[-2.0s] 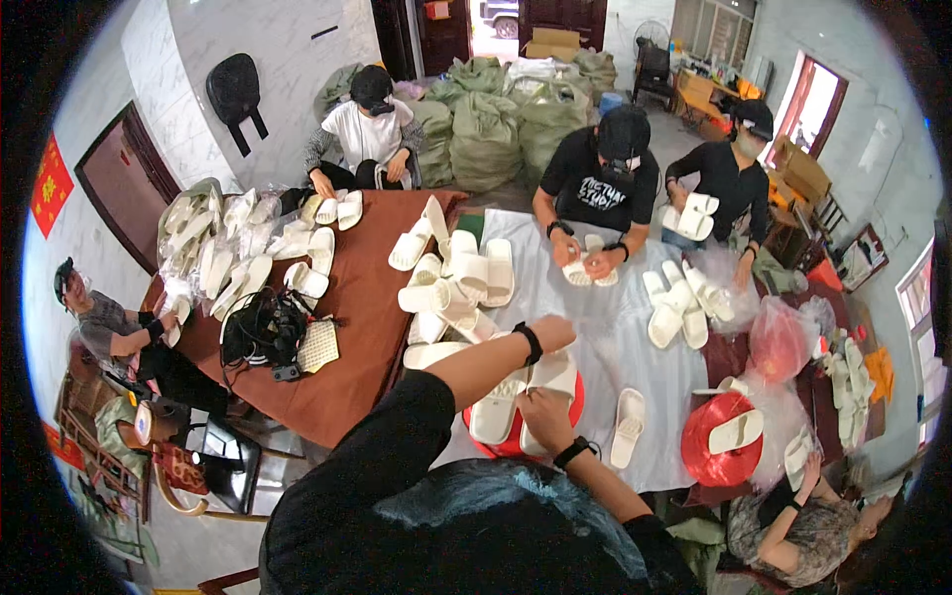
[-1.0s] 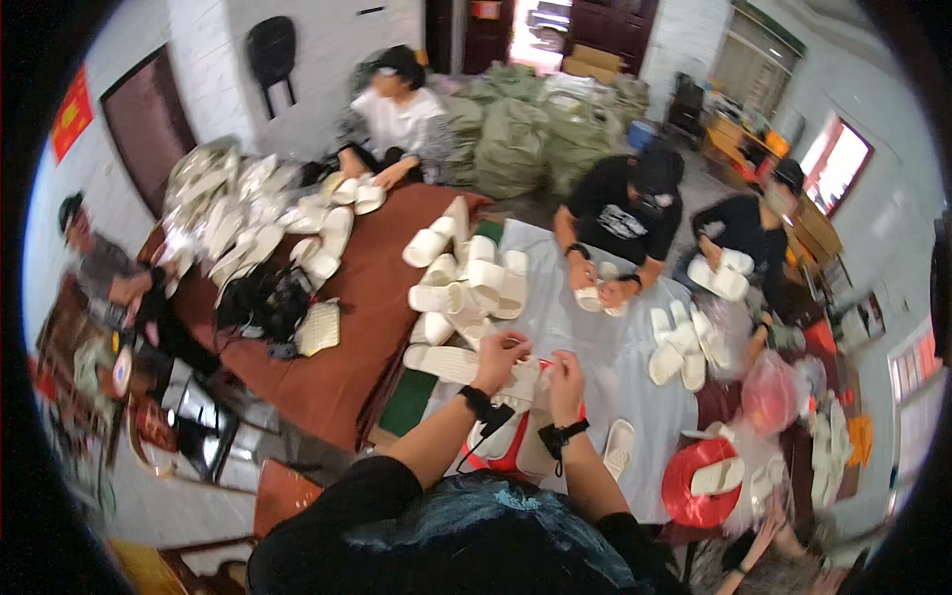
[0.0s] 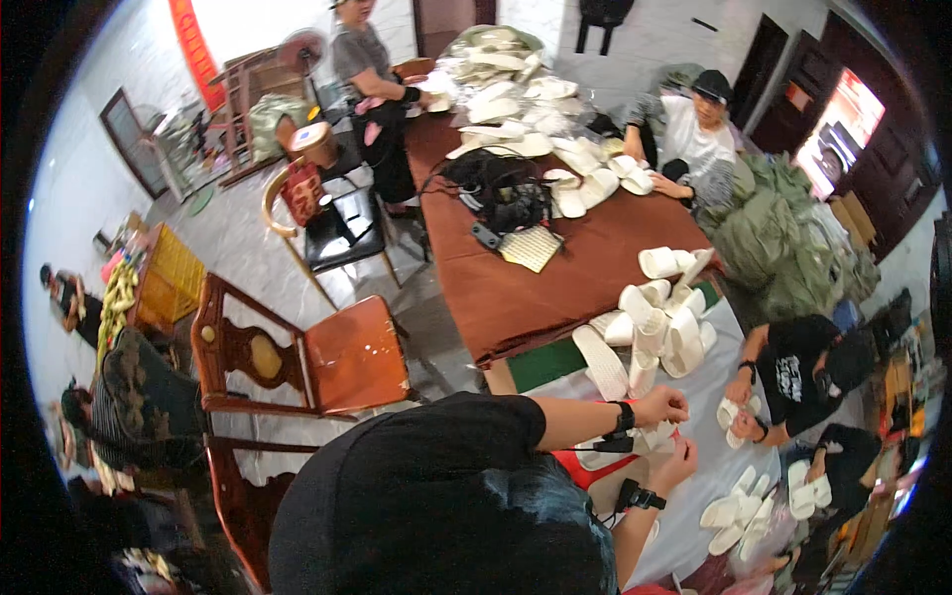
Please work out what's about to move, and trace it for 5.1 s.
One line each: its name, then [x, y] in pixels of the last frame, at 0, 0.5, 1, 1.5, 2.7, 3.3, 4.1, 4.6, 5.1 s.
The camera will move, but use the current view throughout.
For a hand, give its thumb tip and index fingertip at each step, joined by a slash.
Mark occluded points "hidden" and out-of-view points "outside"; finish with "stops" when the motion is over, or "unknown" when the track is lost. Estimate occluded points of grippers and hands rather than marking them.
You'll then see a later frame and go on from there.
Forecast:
pair of cream slippers: [625, 449] [625, 449] [625, 449] [625, 449] [625, 449] [625, 449] [625, 449] [625, 449] [644, 462]
left hand: [686, 419]/[682, 417] [689, 415]/[684, 413] [689, 418]/[683, 417] [688, 422]/[682, 420] [680, 432]/[676, 424] [677, 434]/[675, 429] [671, 428]/[669, 429] [669, 423]/[666, 424] [674, 402]/[671, 402]
right hand: [681, 438]/[676, 440] [686, 436]/[680, 437] [687, 437]/[681, 437] [686, 436]/[679, 438] [686, 433]/[684, 433] [680, 435]/[677, 438] [673, 435]/[671, 437] [674, 431]/[673, 432] [638, 443]/[667, 425]

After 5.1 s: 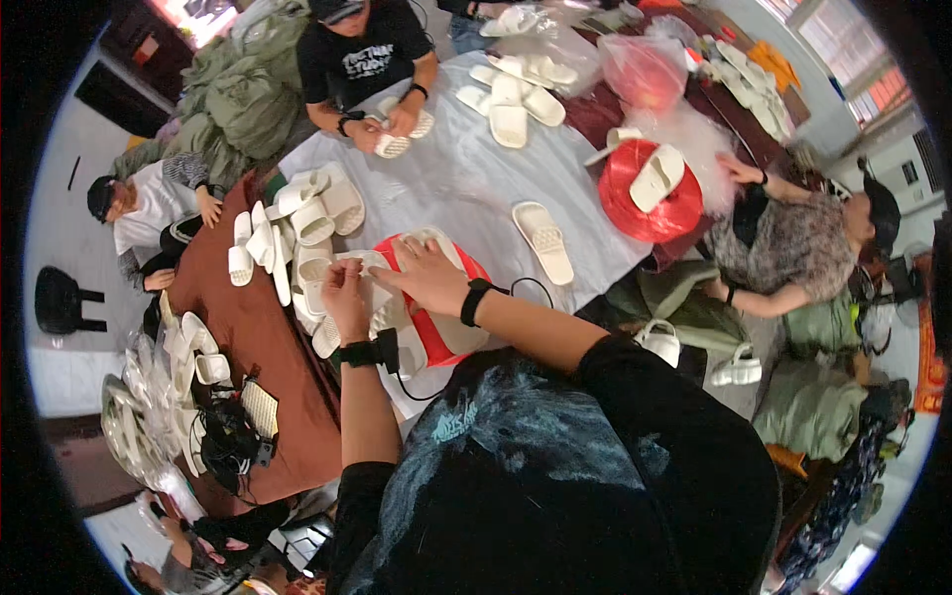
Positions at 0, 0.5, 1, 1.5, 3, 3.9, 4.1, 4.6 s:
pair of cream slippers: [416, 297] [415, 311] [425, 301] [547, 190] [623, 127] stops
left hand: [353, 262]/[355, 264] [344, 272]/[345, 272] [363, 269]/[365, 276] [389, 312]/[386, 308] [416, 317]/[413, 313] [424, 308]/[419, 303] stops
right hand: [404, 297]/[376, 270] [400, 319]/[365, 287] [395, 281]/[393, 271] [547, 157]/[556, 132] [617, 218]/[634, 194] [590, 198]/[604, 176] [576, 188]/[591, 167] [618, 206]/[632, 184]

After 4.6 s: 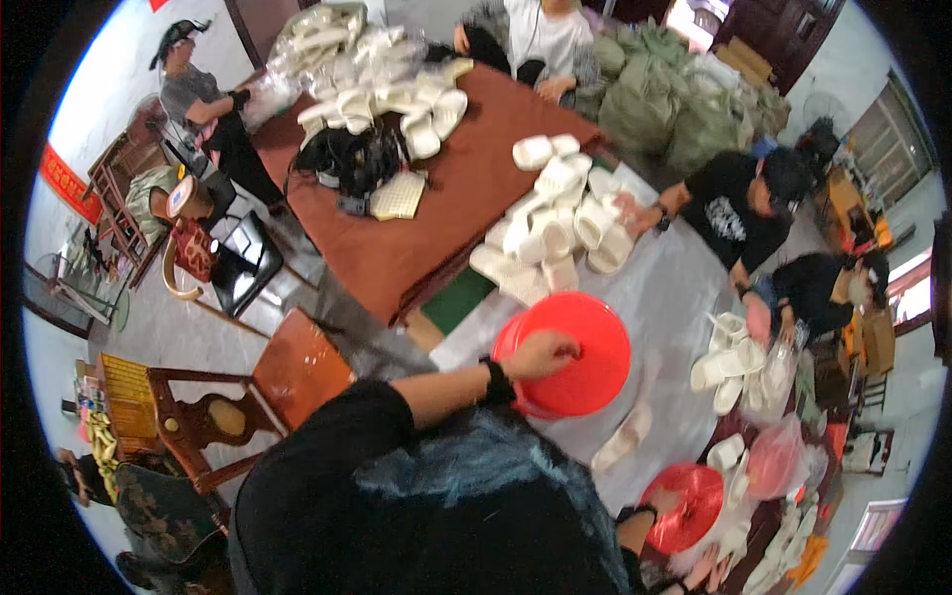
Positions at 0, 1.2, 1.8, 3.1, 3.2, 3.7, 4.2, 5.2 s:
cream slipper: hidden [536, 237] [540, 279] [571, 361] [571, 361] [559, 349] [559, 343] [565, 342]
cream slipper: [622, 437] [622, 437] [622, 437] [650, 431] [657, 425] [614, 375] [602, 372] [602, 372]
left hand: [570, 360]/[574, 353] [536, 251]/[527, 250] [513, 294]/[518, 294] [538, 334]/[554, 316] [557, 341]/[584, 319] [563, 329]/[589, 319] [554, 332]/[581, 309] [512, 340]/[525, 328]
right hand: [667, 485]/[688, 490] [581, 386]/[604, 368] [578, 383]/[613, 364] [638, 438]/[652, 434] [642, 440]/[655, 432] [582, 379]/[604, 360] [629, 424]/[634, 410] [647, 394]/[653, 388]

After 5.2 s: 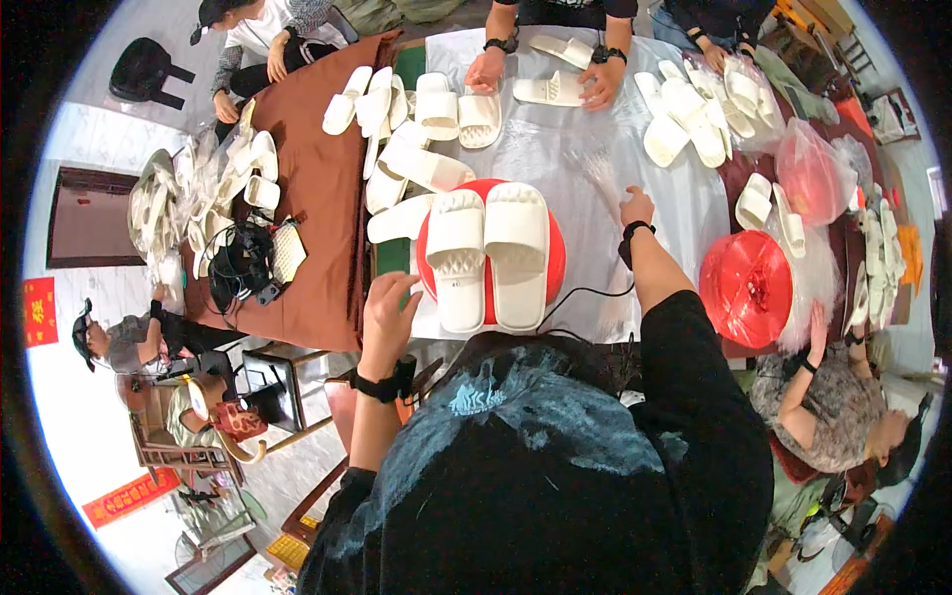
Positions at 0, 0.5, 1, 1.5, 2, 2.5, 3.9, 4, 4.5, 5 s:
left hand: [417, 296]/[416, 278] [418, 304]/[415, 286] [500, 240]/[502, 217] [489, 265]/[491, 283] [451, 324]/[449, 341] [459, 333]/[459, 352] [468, 172]/[472, 167] [496, 172]/[500, 165] [508, 176]/[510, 172] [502, 180]/[506, 178]
right hand: [627, 202]/[630, 192] [627, 187]/[628, 185] [656, 130]/[653, 133] [518, 317]/[517, 314] [487, 357]/[488, 351] [499, 332]/[500, 327] [539, 269]/[534, 257] [541, 267]/[535, 254] [542, 265]/[537, 251] [510, 188]/[511, 178]

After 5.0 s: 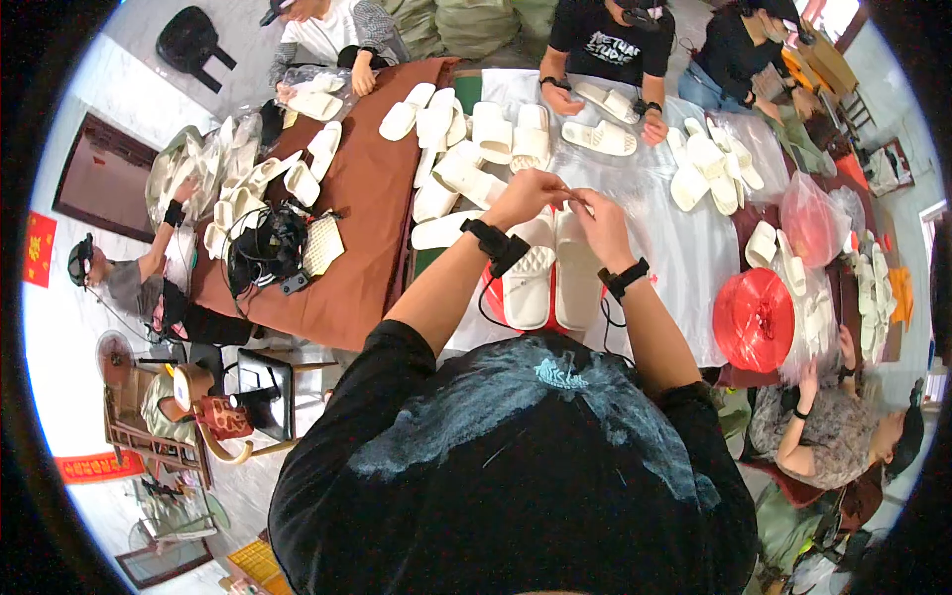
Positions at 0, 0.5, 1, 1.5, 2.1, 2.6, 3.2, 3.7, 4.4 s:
left hand: [566, 196]/[567, 196] [544, 195]/[556, 205] [546, 204]/[545, 199] [552, 206]/[548, 204] [541, 209]/[542, 207] [547, 213]/[547, 214] [546, 215]/[547, 216] [548, 219]/[550, 220] [561, 218]/[559, 222]
right hand: [575, 202]/[575, 195] [568, 202]/[569, 202] [567, 212]/[568, 213] [569, 214]/[568, 217] [564, 217]/[563, 218] [566, 218]/[564, 218] [561, 221]/[561, 219] [560, 220]/[560, 221] [570, 219]/[566, 218]

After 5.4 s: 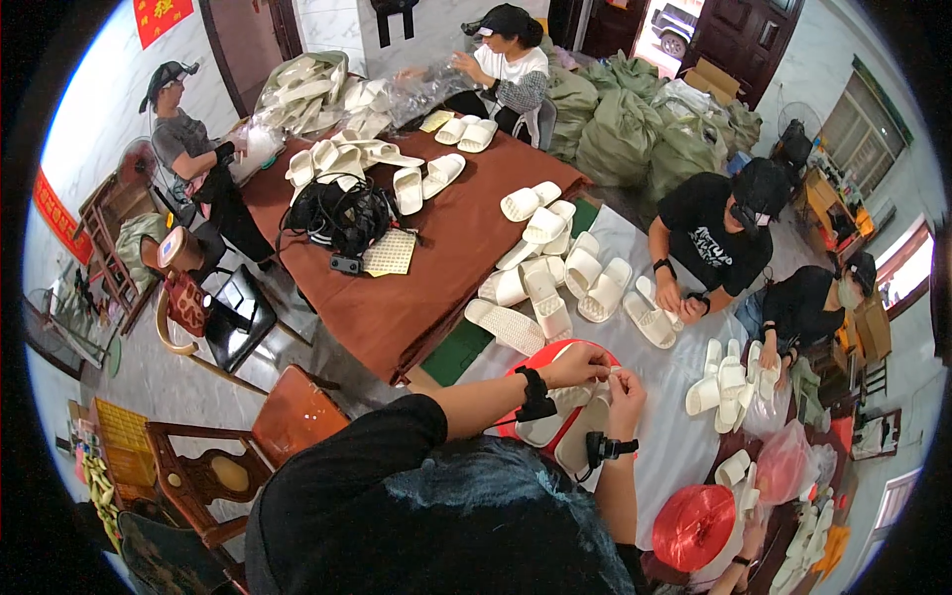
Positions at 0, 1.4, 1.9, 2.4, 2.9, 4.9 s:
cream slipper: [550, 406] [694, 530] [693, 537] [693, 537] [693, 537] hidden
cream slipper: [586, 431] [715, 498] [718, 505] [718, 505] [718, 505] hidden
cream slipper: [504, 326] [504, 326] [504, 326] [508, 328] [536, 285] [695, 528]
cream slipper: [546, 299] [546, 299] [546, 299] [546, 299] [567, 290] [707, 492]
left hand: [610, 373]/[608, 374] [538, 403]/[541, 397] [504, 364]/[504, 357] [494, 330]/[511, 317] [525, 290]/[525, 289] [559, 399]/[561, 394]
right hand: [613, 377]/[612, 378] [721, 504]/[738, 504] [671, 501]/[690, 492] [576, 545]/[592, 538] [560, 539]/[573, 533] [705, 520]/[693, 518]

